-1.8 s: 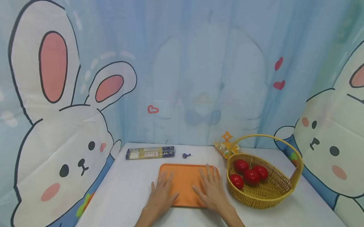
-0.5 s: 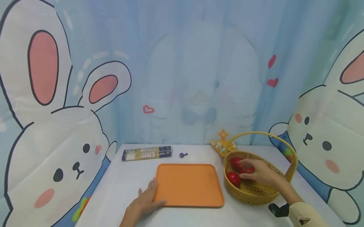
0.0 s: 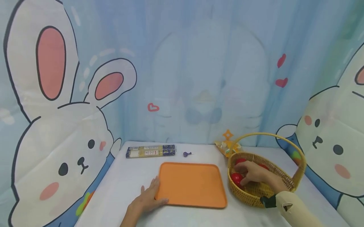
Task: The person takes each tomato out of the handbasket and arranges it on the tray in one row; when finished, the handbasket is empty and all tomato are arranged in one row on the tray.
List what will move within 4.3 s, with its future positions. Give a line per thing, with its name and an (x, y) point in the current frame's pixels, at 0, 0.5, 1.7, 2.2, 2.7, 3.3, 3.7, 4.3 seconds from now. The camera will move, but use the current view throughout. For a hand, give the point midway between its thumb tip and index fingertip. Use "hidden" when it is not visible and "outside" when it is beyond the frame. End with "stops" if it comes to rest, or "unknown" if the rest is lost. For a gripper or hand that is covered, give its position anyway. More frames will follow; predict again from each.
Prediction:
red tomato: (237, 180) (238, 180) (238, 173) (228, 170) (198, 169) (174, 173) (169, 178) (168, 178)
right hand: (246, 174) (244, 179) (244, 171) (233, 168) (204, 168) (183, 171) (178, 174) (177, 173)

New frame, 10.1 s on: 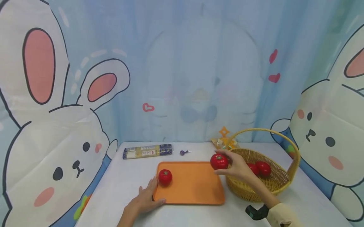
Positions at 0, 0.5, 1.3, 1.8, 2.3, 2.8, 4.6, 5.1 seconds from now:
red tomato: (219, 162) (197, 172) (183, 177) stops
right hand: (223, 159) (203, 170) (190, 176) (189, 174) (188, 174) (192, 168) (247, 162) unknown

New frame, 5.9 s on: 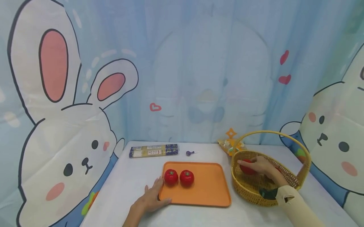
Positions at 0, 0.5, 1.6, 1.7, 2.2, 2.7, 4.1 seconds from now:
red tomato: (248, 166) (245, 165) (227, 169) (223, 169) (205, 172) (203, 176) (203, 177)
right hand: (253, 162) (248, 161) (231, 167) (227, 168) (212, 171) (210, 174) (211, 175)

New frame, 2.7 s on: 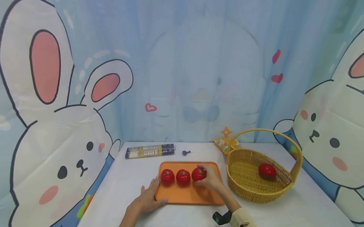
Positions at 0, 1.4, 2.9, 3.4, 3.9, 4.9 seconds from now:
red tomato: (267, 171) (267, 171) (267, 171) (267, 171) (254, 167) (241, 164)
right hand: (206, 173) (207, 173) (254, 159) (271, 164) (261, 166) (248, 163)

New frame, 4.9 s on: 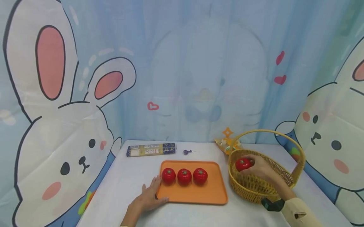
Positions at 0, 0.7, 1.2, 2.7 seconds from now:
red tomato: (244, 165) (233, 169) (222, 172) (216, 174)
right hand: (249, 163) (238, 166) (228, 169) (224, 171)

